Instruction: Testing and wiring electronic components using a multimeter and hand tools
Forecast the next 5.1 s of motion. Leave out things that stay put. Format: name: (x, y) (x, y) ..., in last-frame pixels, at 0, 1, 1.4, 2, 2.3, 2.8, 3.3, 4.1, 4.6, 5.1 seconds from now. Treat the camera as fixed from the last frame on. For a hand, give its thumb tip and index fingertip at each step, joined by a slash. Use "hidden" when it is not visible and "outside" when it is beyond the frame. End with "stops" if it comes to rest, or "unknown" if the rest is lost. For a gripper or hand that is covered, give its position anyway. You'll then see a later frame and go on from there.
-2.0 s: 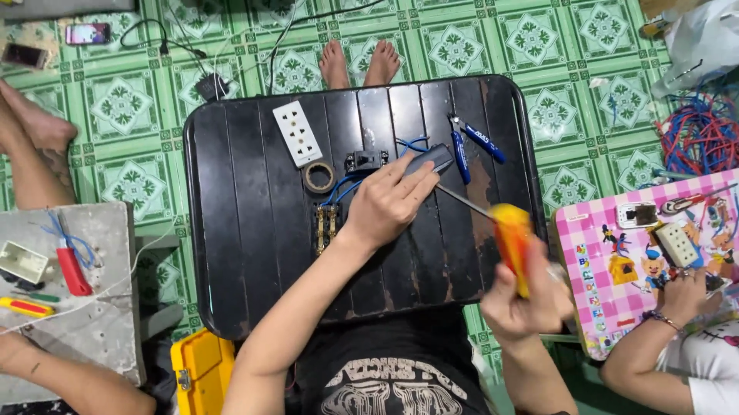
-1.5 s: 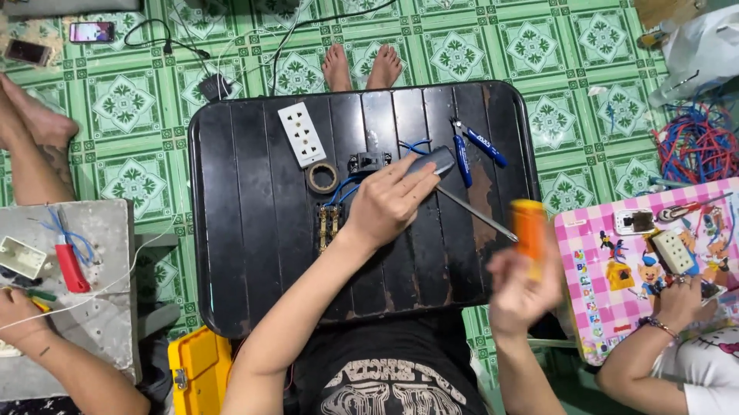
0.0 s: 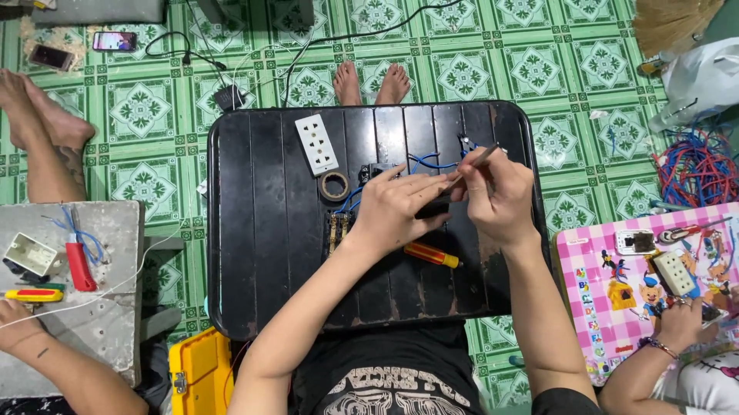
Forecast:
dark analog multimeter: (425, 203) (422, 196) (419, 199) (424, 191) (423, 190) (426, 194) (430, 192) (436, 189) (431, 195) (434, 187)
metal screwdriver shaft: (471, 167) (477, 145) (461, 134) (496, 161) (492, 147) (475, 134) (464, 131) (495, 138) (499, 134) (505, 158)
left hand: (448, 209)/(447, 183) (418, 190)/(436, 188) (420, 189)/(436, 188) (416, 186)/(436, 184) (428, 191)/(437, 184) (429, 186)/(438, 183) (431, 186)/(440, 183) (433, 188)/(439, 178) (428, 186)/(429, 178) (429, 190)/(429, 178)
right hand: (466, 161)/(458, 169) (466, 162)/(453, 173) (451, 150)/(443, 168) (477, 168)/(462, 174) (483, 159)/(463, 169) (468, 150)/(455, 171) (460, 148)/(452, 176) (486, 154)/(466, 172) (490, 152)/(469, 154) (496, 165)/(478, 152)

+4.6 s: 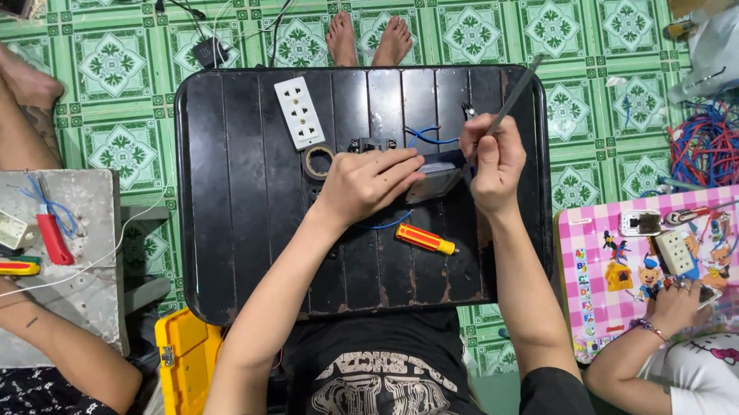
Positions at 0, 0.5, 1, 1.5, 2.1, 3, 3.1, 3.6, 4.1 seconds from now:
dark analog multimeter: (420, 181) (425, 172) (425, 172) (427, 174) (423, 163) (420, 162) (424, 169) (415, 164) (415, 173)
clear plastic meter cover: (432, 183) (439, 177) (439, 178) (443, 180) (438, 168) (436, 165) (442, 171) (431, 151) (429, 163)
metal screwdriver shaft: (502, 114) (507, 143) (500, 152) (493, 148) (484, 144) (605, 141) (572, 141) (466, 142) (460, 197)
left hand: (418, 171)/(419, 161) (418, 175)/(419, 161) (418, 177)/(420, 162) (421, 176)/(419, 162) (419, 173)/(418, 159) (415, 176)/(413, 157) (427, 182)/(420, 156) (420, 189)/(413, 125) (433, 191)/(409, 133)
right hand: (491, 135)/(468, 135) (496, 150)/(477, 133) (489, 155)/(475, 145) (518, 150)/(504, 153) (470, 150)/(471, 164) (556, 152)/(533, 152) (542, 130)/(522, 137) (470, 163)/(470, 163) (458, 187)/(459, 168)

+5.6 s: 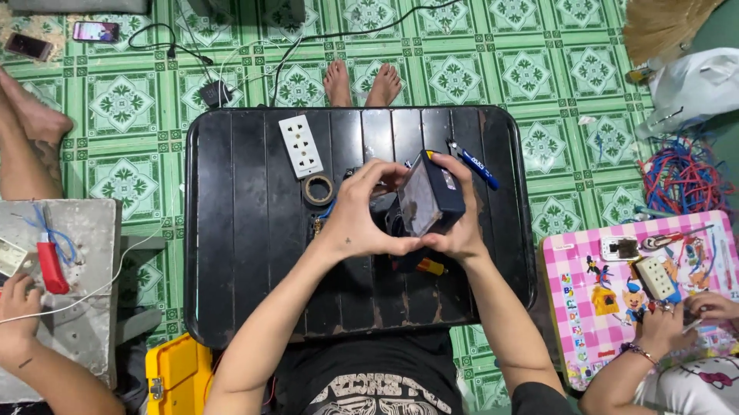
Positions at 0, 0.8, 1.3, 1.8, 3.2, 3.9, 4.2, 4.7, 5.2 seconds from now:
dark analog multimeter: (432, 205) (421, 204) (428, 220) (435, 204) (433, 188) (423, 189) stops
clear plastic meter cover: (418, 199) (405, 200) (414, 219) (420, 207) (418, 195) (408, 200) hidden hidden hidden
left hand: (425, 242)/(409, 175) (424, 236)/(409, 157) (411, 212)/(407, 168) (437, 246)/(415, 165) (437, 233)/(403, 163) (420, 234)/(403, 166) (416, 237)/(400, 170) stops
right hand: (414, 250)/(438, 153) (419, 245)/(426, 145) (441, 251)/(422, 162) (441, 258)/(457, 145) (420, 251)/(438, 166) (406, 239)/(438, 148) (401, 244)/(428, 150) (397, 244)/(425, 151) (394, 246)/(429, 153)

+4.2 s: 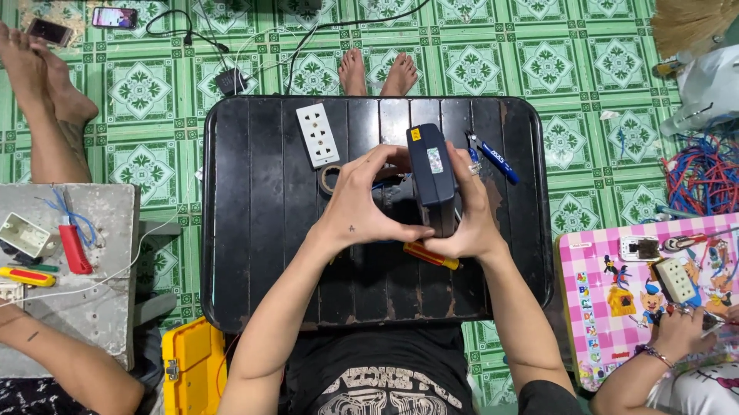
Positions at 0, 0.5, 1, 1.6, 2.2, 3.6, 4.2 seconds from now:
left hand: (430, 228)/(417, 159) (431, 229)/(415, 159) (430, 229)/(413, 156) (426, 228)/(400, 152) (439, 227)/(413, 138) (430, 225)/(413, 138) (426, 231)/(401, 148)
right hand: (413, 235)/(447, 139) (410, 235)/(444, 140) (406, 237)/(447, 143) (405, 236)/(436, 148) (412, 233)/(456, 145) (406, 232)/(447, 146) (397, 241)/(438, 151)

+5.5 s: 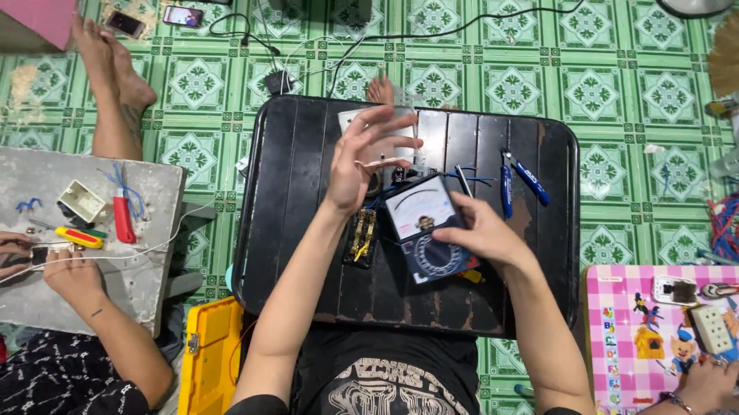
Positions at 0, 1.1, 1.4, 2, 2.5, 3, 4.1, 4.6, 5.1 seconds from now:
dark analog multimeter: (427, 228) (464, 178) (450, 186) (433, 202) stops
clear plastic meter cover: (379, 136) (329, 184) (327, 189) (328, 182) stops
metal screwdriver shaft: (464, 183) hidden hidden hidden (476, 216) (530, 177) (479, 206) (473, 212) (473, 214)
left hand: (368, 131)/(393, 105) (313, 194)/(325, 160) (320, 177)/(330, 145) (425, 203)/(413, 171) (419, 202)/(411, 171) stops
right hand: (432, 245)/(431, 206) (474, 186)/(504, 150) (454, 201)/(474, 162) (478, 184)/(473, 179) (476, 210)/(483, 213) (528, 179)/(525, 173) (456, 201)/(469, 198) (451, 205)/(467, 204) (449, 200)/(461, 202)

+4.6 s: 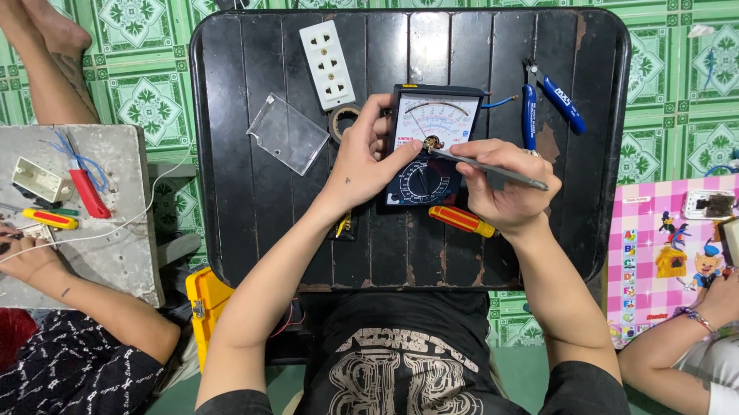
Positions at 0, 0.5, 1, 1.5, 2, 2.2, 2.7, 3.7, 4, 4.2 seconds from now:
metal screwdriver shaft: (490, 168) (489, 173) (490, 172) (489, 173) (492, 170) (491, 172) (514, 171) (546, 155) (505, 158) (523, 151)
right hand: (458, 160)/(481, 158) (456, 155)/(472, 158) (459, 156)/(464, 145) (459, 157)/(466, 152) (461, 157)/(467, 153) (460, 157)/(466, 151) (479, 156)/(493, 156) (520, 135)/(534, 131) (486, 146)/(492, 141) (507, 140)/(513, 131)

